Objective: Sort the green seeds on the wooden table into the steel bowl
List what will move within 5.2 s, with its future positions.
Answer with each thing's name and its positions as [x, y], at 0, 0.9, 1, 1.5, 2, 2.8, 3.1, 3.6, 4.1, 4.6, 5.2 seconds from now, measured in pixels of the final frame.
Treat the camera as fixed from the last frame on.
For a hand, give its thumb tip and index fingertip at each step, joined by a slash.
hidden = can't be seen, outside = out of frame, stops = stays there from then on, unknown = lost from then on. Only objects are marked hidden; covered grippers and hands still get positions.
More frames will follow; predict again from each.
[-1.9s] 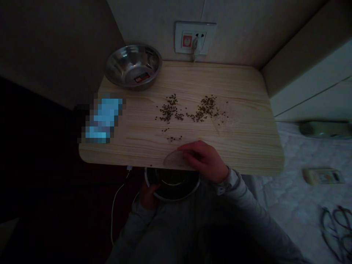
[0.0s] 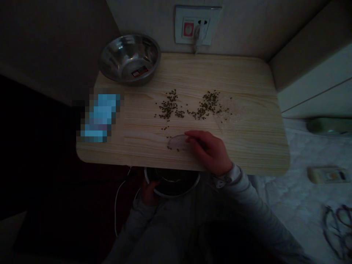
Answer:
left hand: [158, 181]/[160, 177] [159, 183]/[158, 181] [160, 184]/[158, 182] [159, 181]/[159, 179] [161, 186]/[159, 182] [160, 182]/[158, 180] [160, 185]/[157, 183] [159, 183]/[158, 182] [161, 187]/[158, 182] [161, 187]/[158, 183] [161, 187]/[161, 184]

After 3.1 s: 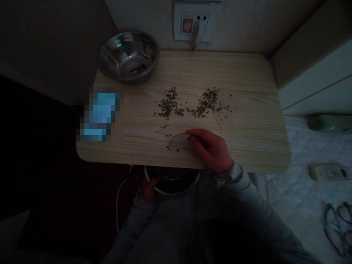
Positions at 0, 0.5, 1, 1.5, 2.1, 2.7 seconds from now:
translucent plastic scraper: [181, 141] [181, 141] [181, 141] [182, 137] [179, 142] [177, 149]
right hand: [194, 142]/[186, 133] [194, 142]/[185, 133] [195, 142]/[186, 133] [197, 140]/[189, 131] [193, 143]/[184, 135] [191, 148]/[181, 141]

